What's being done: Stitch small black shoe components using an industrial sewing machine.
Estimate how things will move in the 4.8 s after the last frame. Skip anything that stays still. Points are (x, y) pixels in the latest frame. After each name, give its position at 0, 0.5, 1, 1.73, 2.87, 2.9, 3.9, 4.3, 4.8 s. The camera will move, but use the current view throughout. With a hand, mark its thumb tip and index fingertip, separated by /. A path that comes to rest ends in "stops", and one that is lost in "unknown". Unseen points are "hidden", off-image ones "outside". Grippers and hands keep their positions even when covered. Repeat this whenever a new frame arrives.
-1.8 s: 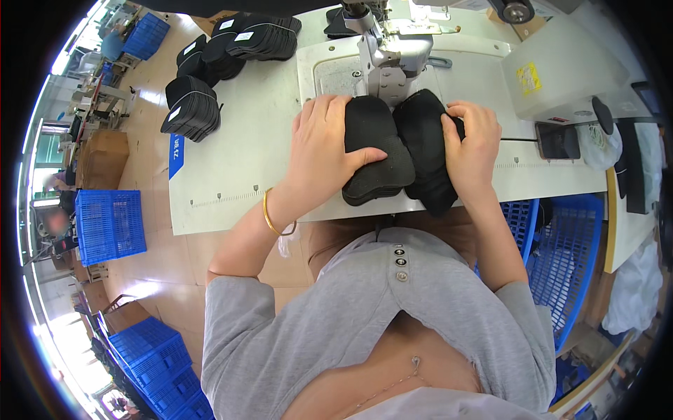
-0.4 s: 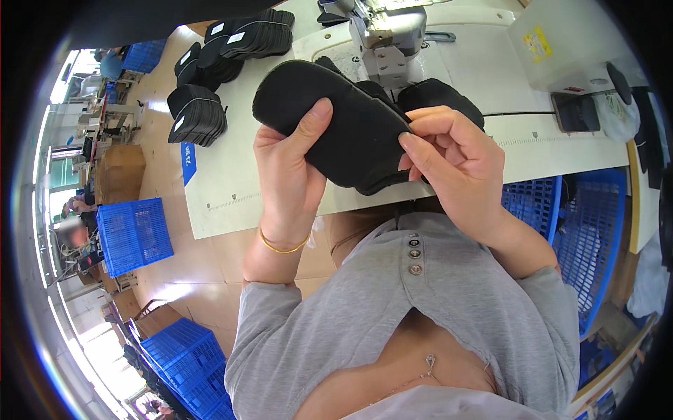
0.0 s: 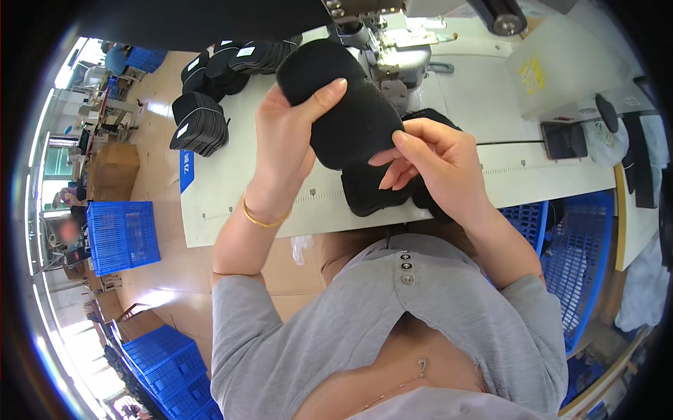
smooth black fabric shoe piece: (340, 106) (347, 70) (349, 73) (351, 51) hidden hidden (350, 70) (340, 65) (342, 66)
left hand: (339, 82)/(333, 66) (334, 34)/(336, 31) (332, 85)/(330, 53) (345, 94)/(365, 71) (360, 84)/(356, 80) (360, 83)/(356, 80) (380, 114)/(388, 85) (375, 97)/(389, 76) (368, 106)/(381, 83)
right hand: (401, 131)/(388, 130) (396, 82)/(377, 94) (389, 86)/(375, 105) (349, 126)/(343, 76) (368, 100)/(350, 85) (367, 102)/(349, 88) (400, 104)/(376, 110) (397, 95)/(375, 102) (387, 95)/(366, 103)

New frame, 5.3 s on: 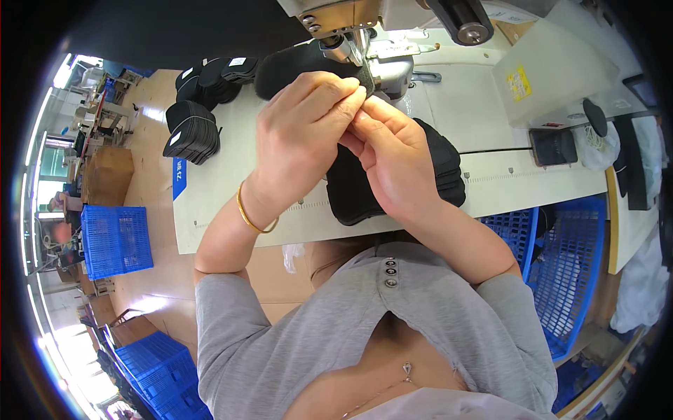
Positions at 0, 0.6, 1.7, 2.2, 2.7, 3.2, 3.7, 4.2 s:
smooth black fabric shoe piece: (309, 64) (300, 52) (327, 71) (328, 82) (319, 62) (337, 97) hidden hidden
black mesh shoe piece: (437, 160) (437, 160) (437, 160) (437, 160) (437, 160) (437, 160) (437, 160) (435, 137)
left hand: (343, 117)/(356, 90) (338, 98)/(348, 74) (321, 111)/(342, 77) (360, 141)/(367, 109) (355, 110)/(367, 83) (279, 82)/(287, 72) (320, 86)/(290, 67) (348, 158)/(340, 132)
right hand: (358, 111)/(334, 102) (346, 100)/(324, 79) (357, 110)/(337, 91) (369, 115)/(353, 122) (365, 99)/(344, 104) (416, 116)/(430, 100) (419, 146)/(431, 126) (457, 135)/(466, 125)

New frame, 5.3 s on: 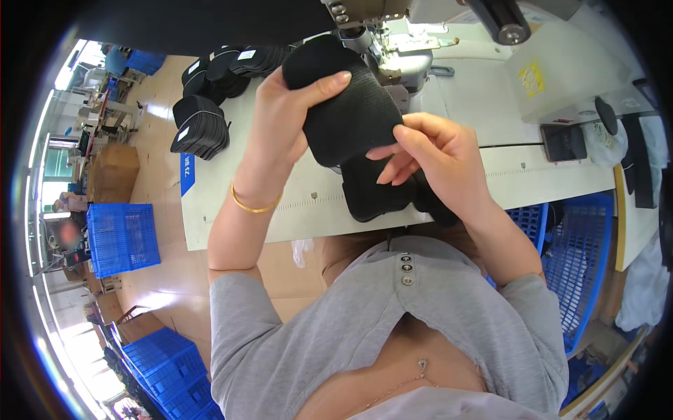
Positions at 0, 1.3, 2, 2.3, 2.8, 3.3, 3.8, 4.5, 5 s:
smooth black fabric shoe piece: (343, 103) (353, 62) (351, 53) (341, 45) (348, 57) (355, 69) (362, 81) (334, 62) (344, 64)
left hand: (342, 76)/(336, 62) (357, 103)/(377, 81) (347, 91)/(366, 70) (354, 88)/(371, 60) (362, 86)/(364, 75) (362, 76)/(370, 64) (368, 120)/(388, 95) (376, 95)/(387, 73) (369, 103)/(382, 80)
right hand: (401, 126)/(382, 137) (394, 114)/(379, 96) (354, 127)/(353, 72) (353, 117)/(353, 66) (374, 104)/(359, 74) (362, 113)/(369, 129) (398, 115)/(375, 117) (396, 92)/(377, 103) (387, 93)/(368, 105)

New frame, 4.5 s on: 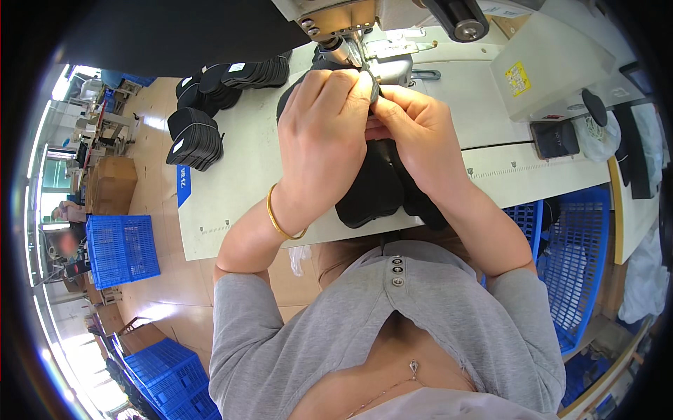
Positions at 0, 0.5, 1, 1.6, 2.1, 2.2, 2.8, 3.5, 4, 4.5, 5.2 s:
smooth black fabric shoe piece: (313, 73) (322, 75) (308, 63) (307, 59) (310, 57) (311, 58) (331, 88) (319, 67) (337, 99) (315, 47) (325, 56)
smooth black fabric shoe piece: (375, 184) (375, 184) (375, 184) (375, 184) (375, 184) (375, 184) (375, 184) (375, 184) (375, 184) (375, 184) (336, 158)
black mesh shoe piece: (416, 189) (416, 189) (416, 189) (416, 189) (416, 189) (416, 189) (416, 189) (416, 189) (416, 189) (416, 189) (404, 132)
left hand: (356, 103)/(365, 81) (350, 112)/(360, 88) (337, 108)/(350, 81) (344, 95)/(352, 72) (353, 103)/(350, 99) (354, 104)/(351, 99) (328, 129)/(341, 100) (354, 112)/(361, 85) (289, 94)/(279, 74) (308, 36)/(309, 26) (339, 147)/(336, 121)
right hand: (375, 99)/(358, 110) (366, 101)/(349, 113) (350, 109)/(327, 93) (347, 105)/(334, 75) (365, 109)/(347, 90) (367, 112)/(348, 92) (358, 130)/(347, 111) (364, 108)/(346, 102) (382, 107)/(367, 98) (416, 146)/(433, 124) (424, 125)/(437, 102)

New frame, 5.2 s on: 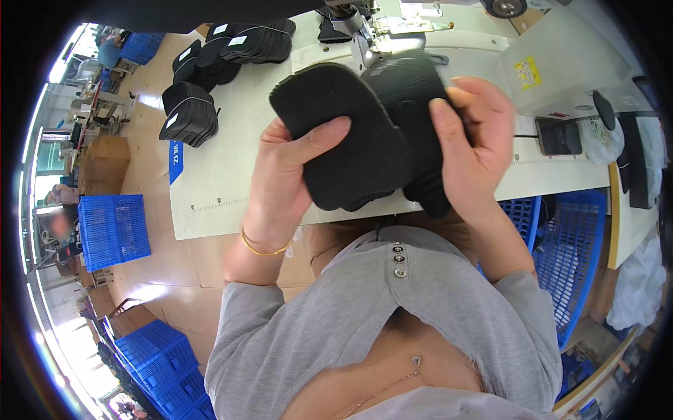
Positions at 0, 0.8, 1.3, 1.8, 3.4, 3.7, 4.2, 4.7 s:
smooth black fabric shoe piece: (341, 134) (325, 118) (334, 57) (340, 58) (319, 26) (325, 33) (335, 46) (346, 59)
black mesh shoe piece: (412, 113) (352, 78) hidden hidden hidden hidden hidden hidden
left hand: (343, 124)/(341, 97) (314, 100)/(305, 74) (329, 31)/(327, 21) (313, 38)/(315, 28) (349, 73)/(360, 44) (351, 70)/(349, 65) (347, 72)/(348, 64) (361, 96)/(382, 78)
right hand: (434, 107)/(450, 85) (395, 136)/(396, 125) (388, 70)/(372, 73) (381, 69)/(367, 76) (349, 98)/(344, 54) (361, 89)/(348, 63) (352, 101)/(356, 115) (387, 95)/(365, 87)

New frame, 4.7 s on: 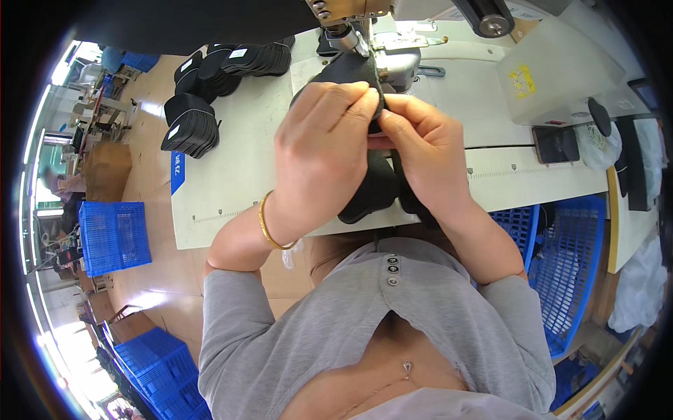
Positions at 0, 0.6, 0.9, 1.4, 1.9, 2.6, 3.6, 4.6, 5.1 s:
smooth black fabric shoe piece: (341, 77) (319, 62) (327, 66) (321, 64) (312, 43) hidden (330, 69) (341, 80) (284, 140)
left hand: (357, 111)/(376, 93) (353, 91)/(369, 72) (353, 102)/(365, 80) (353, 108)/(365, 81) (340, 88)/(353, 63) (348, 84)/(359, 68) (348, 125)/(359, 92) (350, 103)/(354, 72) (245, 155)/(247, 133)
right hand: (382, 110)/(361, 102) (383, 87)/(363, 87) (383, 92)/(360, 92) (377, 105)/(353, 93) (349, 107)/(341, 62) (362, 107)/(348, 73) (352, 123)/(340, 126) (374, 97)/(349, 92) (385, 126)/(390, 105)

